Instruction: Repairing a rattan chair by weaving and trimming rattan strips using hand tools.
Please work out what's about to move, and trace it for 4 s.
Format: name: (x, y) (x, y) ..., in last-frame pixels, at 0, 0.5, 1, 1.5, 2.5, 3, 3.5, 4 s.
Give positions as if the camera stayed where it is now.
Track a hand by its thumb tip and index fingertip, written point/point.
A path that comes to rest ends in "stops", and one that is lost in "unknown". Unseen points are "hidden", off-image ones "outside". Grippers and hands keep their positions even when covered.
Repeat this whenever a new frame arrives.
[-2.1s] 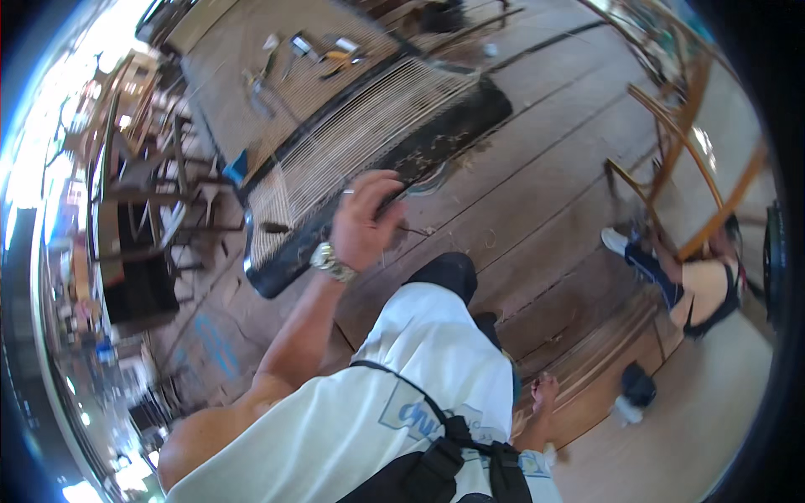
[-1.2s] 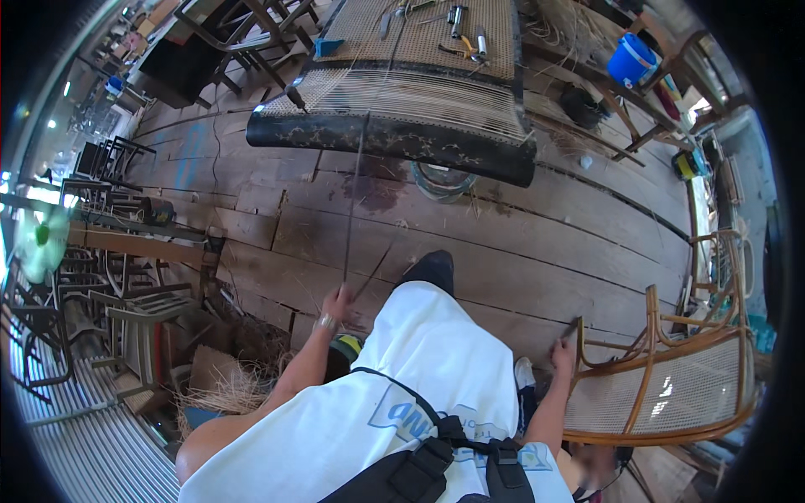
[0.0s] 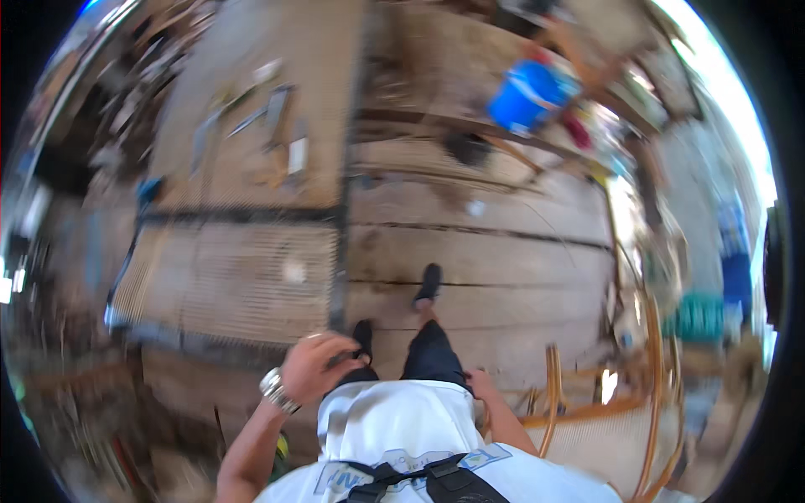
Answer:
bundle of rattan strips: (421, 94) (421, 94) (421, 94) (421, 94) (438, 57) (441, 69) (439, 72) (431, 81)
left hand: (358, 369)/(355, 353) (589, 289)/(588, 296) (586, 236)/(580, 248) (499, 173)/(500, 181) (404, 86)/(409, 92) (440, 76)/(438, 83) (460, 80)/(455, 84) (460, 87)/(455, 89)
right hand: (465, 378)/(466, 374) (500, 276)/(502, 281) (506, 243)/(510, 248) (466, 145)/(465, 147) (437, 74)/(433, 72) (443, 76)/(437, 75) (445, 79)/(444, 78) (450, 78)/(452, 84)

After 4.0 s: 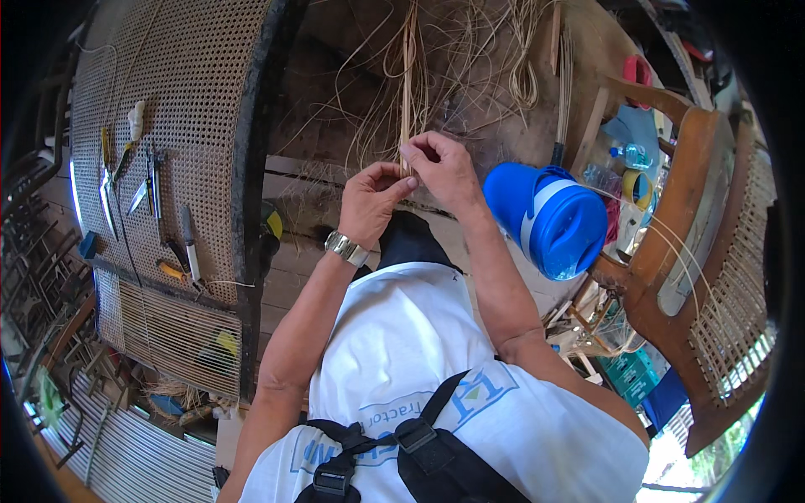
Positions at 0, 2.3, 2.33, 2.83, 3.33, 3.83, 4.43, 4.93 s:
blue sponge: (88, 244) (88, 244) (88, 244) (88, 244) (88, 244) (88, 244) (88, 244) (92, 220)
long rattan strip: (406, 132) (317, 369) (315, 368) (285, 388) (246, 361) (221, 373) (164, 370) (169, 375)
left hand: (413, 181)/(407, 172) (261, 408)/(265, 406) (250, 419)/(252, 418) (221, 445)/(220, 442) (186, 392)/(186, 389) (181, 395)/(181, 391) (158, 359)/(154, 360) (166, 363)/(159, 364)
right hand: (407, 146)/(412, 149) (366, 331)/(365, 326) (379, 318)/(379, 313) (452, 259)/(452, 255) (607, 303)/(616, 291) (372, 290)/(375, 272) (129, 300)/(110, 289) (100, 220)/(89, 218)

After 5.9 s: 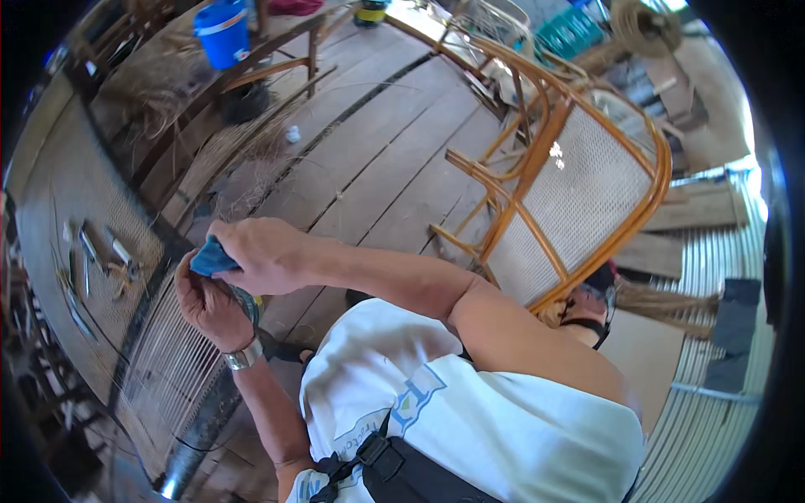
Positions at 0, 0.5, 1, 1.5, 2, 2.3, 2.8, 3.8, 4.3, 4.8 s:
blue sponge: (213, 258) (366, 203) (246, 287) (359, 206) (297, 235) (402, 229) (408, 215) (384, 230) (285, 285) (408, 173)
long rattan strip: (212, 321) (292, 249) (228, 312) (303, 240) (259, 224) (288, 236) (279, 267) (295, 275) (269, 306) (266, 370)
left hand: (198, 267)/(198, 253) (74, 435)/(70, 429) (228, 300)/(223, 304) (65, 390)/(57, 381) (249, 252)/(232, 258) (64, 268)/(63, 277) (51, 359)/(45, 349) (62, 368)/(60, 361) (258, 333)/(246, 345) outside
right hand: (219, 270)/(209, 237) (362, 209)/(359, 204) (255, 289)/(247, 273) (371, 213)/(364, 206) (307, 237)/(307, 230) (410, 232)/(407, 227) (402, 201)/(397, 209) (393, 235)/(388, 231) (287, 282)/(276, 279) (404, 170)/(408, 158)

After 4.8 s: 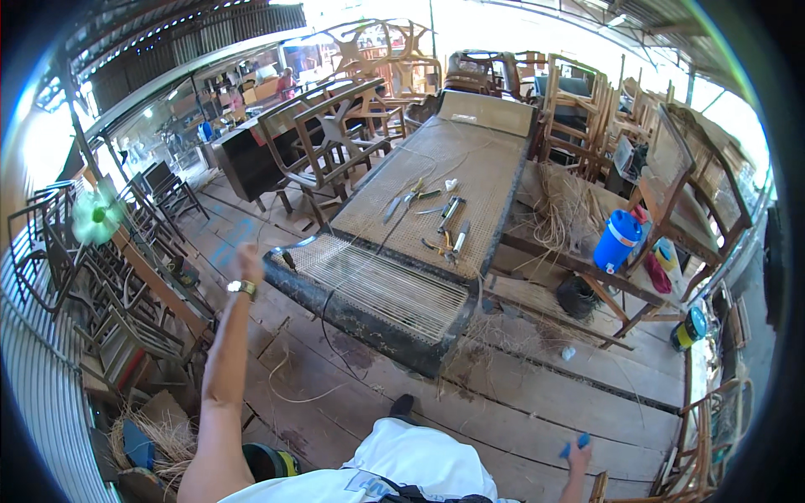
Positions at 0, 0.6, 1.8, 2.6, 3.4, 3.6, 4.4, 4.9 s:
blue sponge: (575, 445) (462, 368) (525, 387) (435, 282) (411, 272) stops
long rattan strip: (409, 377) (451, 320) (433, 392) (277, 456) (430, 384) (454, 393) (460, 391) (452, 386)
left hand: (252, 242)/(254, 248) (431, 279)/(430, 277) (329, 396)/(333, 392) (263, 478)/(261, 480) (342, 370)/(335, 376) (353, 374)/(346, 378) (356, 369)/(342, 376) (347, 369)/(334, 376)
right hand: (577, 440)/(587, 438) (460, 362)/(466, 358) (525, 385)/(523, 378) (427, 281)/(442, 273) (526, 389)/(527, 391) (555, 398)/(556, 400) (560, 393)/(570, 401) (555, 382)/(565, 390)

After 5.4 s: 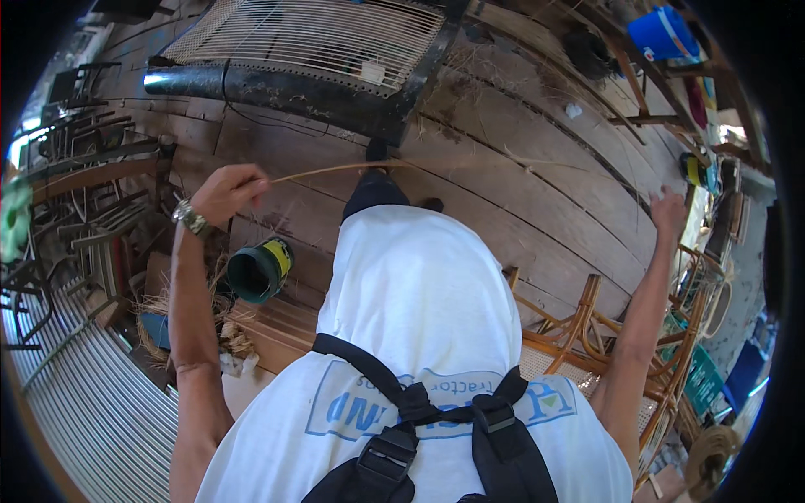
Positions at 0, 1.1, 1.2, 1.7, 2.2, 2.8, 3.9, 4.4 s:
long rattan strip: (384, 163) (526, 103) (534, 98) (510, 78) (511, 85) (540, 86) (517, 112) (520, 117)
left hand: (269, 184)/(269, 190) (349, 92)/(333, 103) (343, 96)/(326, 107) (331, 128)/(320, 144) (360, 142)/(351, 160) (368, 162)/(362, 177) (361, 148)/(354, 153) (372, 135)/(363, 140)
right hand: (650, 185)/(660, 184) (654, 145)/(656, 150) (651, 133)/(654, 139) (637, 76)/(639, 80) (636, 58)/(640, 61) (649, 61)/(652, 66) (655, 93)/(658, 99) (655, 111)/(658, 118)

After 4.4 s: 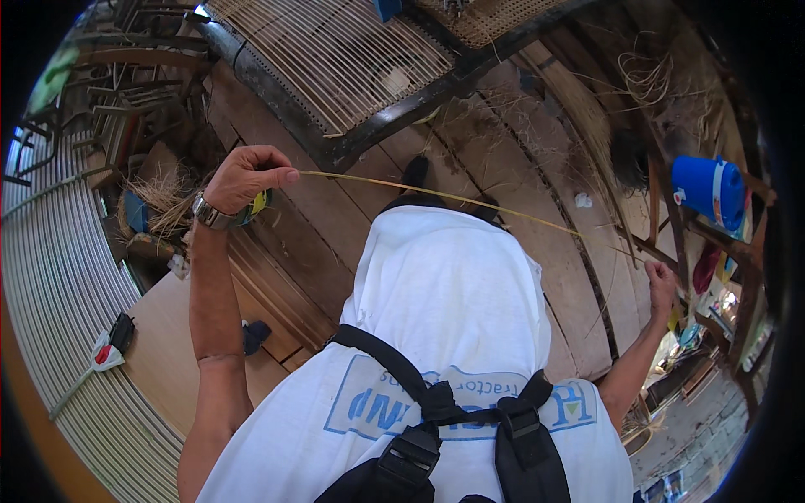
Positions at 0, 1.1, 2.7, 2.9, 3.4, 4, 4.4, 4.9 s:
long rattan strip: (465, 200) (590, 193) (647, 38) (621, 29) (674, 37) (656, 116) (668, 66) (644, 51)
left hand: (293, 173)/(290, 172) (553, 73)/(548, 67) outside outside unknown
right hand: (649, 261)/(649, 268) (605, 297)/(600, 293) (672, 69)/(665, 52) (644, 111)/(633, 111) (632, 217)/(625, 220) (653, 167)/(644, 165) (614, 216)/(608, 217) (622, 120)/(621, 123)

